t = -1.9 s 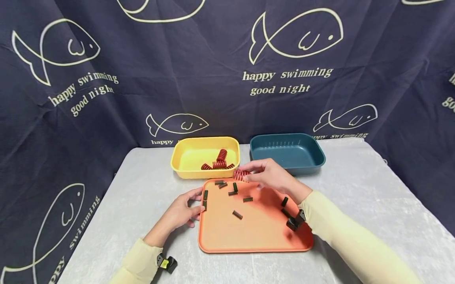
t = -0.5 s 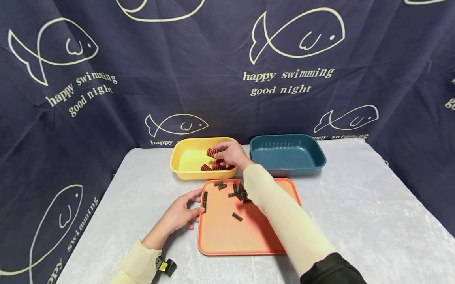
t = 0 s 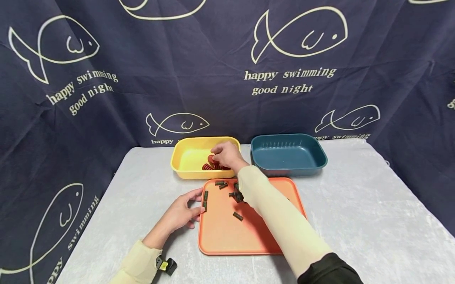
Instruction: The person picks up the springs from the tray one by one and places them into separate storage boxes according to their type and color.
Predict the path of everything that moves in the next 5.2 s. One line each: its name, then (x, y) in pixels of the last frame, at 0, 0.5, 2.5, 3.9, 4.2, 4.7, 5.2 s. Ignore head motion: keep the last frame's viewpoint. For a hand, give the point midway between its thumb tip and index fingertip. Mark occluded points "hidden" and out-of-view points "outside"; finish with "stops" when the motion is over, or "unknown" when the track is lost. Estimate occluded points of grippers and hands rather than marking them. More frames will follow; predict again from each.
small dark green spring: (235, 187) (235, 187) (237, 186) (250, 172) (258, 158) (275, 147) (281, 156)
right hand: (216, 155) (221, 151) (239, 189) (256, 173) (264, 159) (280, 147) (284, 154)

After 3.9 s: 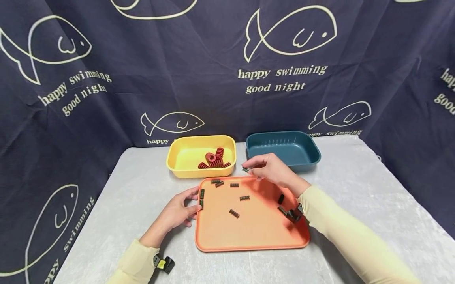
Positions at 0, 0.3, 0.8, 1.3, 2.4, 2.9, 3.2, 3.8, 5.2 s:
small dark green spring: (245, 170) (253, 155) (269, 144) (276, 153) hidden hidden hidden hidden hidden
small dark green spring: (235, 185) (235, 185) (235, 185) (235, 185) (235, 185) (235, 185) (236, 179) (235, 182) (259, 150)
right hand: (251, 170) (259, 156) (275, 144) (279, 151) (247, 172) (240, 182) (240, 182) (236, 186) (264, 151)

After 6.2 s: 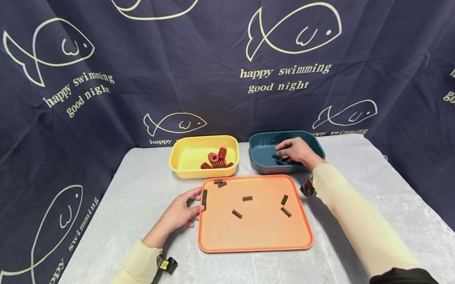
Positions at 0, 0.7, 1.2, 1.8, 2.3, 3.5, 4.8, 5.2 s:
small dark green spring: (223, 185) (223, 185) (223, 185) (221, 186) (221, 187) (235, 176) (288, 155) hidden
right hand: (281, 152) (259, 159) (235, 180) (227, 188) (227, 188) (242, 178) (291, 153) (287, 150)

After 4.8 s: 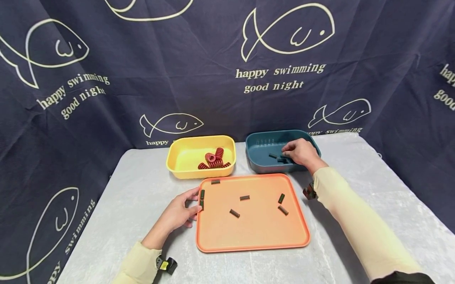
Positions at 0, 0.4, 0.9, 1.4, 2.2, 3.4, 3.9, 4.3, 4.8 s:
small dark green spring: (215, 182) (215, 182) (215, 182) (215, 182) (215, 184) (212, 194) (220, 182) (235, 163) (273, 150)
right hand: (288, 152) (283, 149) (261, 164) (233, 180) (219, 188) (215, 197) (225, 184) (240, 165) (277, 149)

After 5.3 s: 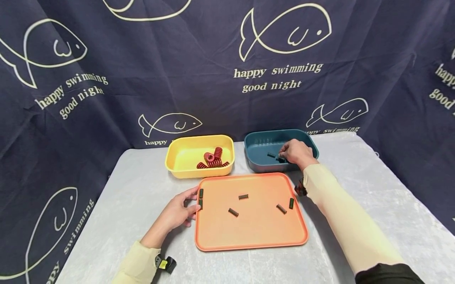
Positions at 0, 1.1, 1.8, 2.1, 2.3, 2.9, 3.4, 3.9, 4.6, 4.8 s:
small dark green spring: (201, 193) (201, 193) (201, 193) (201, 193) (201, 193) (202, 191) (203, 190) (203, 190) (225, 174) (242, 160)
left hand: (204, 198) (203, 198) (203, 198) (203, 199) (203, 201) (203, 207) stops
right hand: (284, 154) (237, 172) (211, 186) (205, 192) (204, 193) (203, 195) (204, 194) (205, 194) (228, 176) (245, 162)

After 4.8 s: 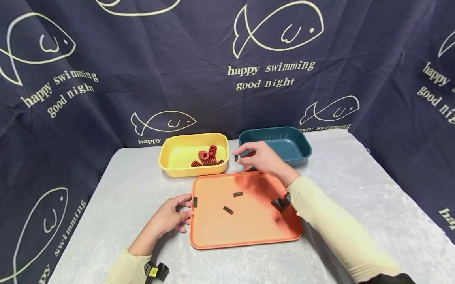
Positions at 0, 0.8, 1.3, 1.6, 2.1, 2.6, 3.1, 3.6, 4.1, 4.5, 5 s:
small dark green spring: (237, 158) (268, 149) (269, 153) stops
small dark green spring: (195, 202) (195, 202) (195, 202) (195, 202) (195, 202) (195, 202) (195, 202) (196, 199) (205, 191) (221, 173) (256, 141)
right hand: (240, 159) (272, 147) (272, 153) (267, 142) (242, 156) (212, 188) (198, 201) (199, 200) (207, 191) (225, 173) (259, 142)

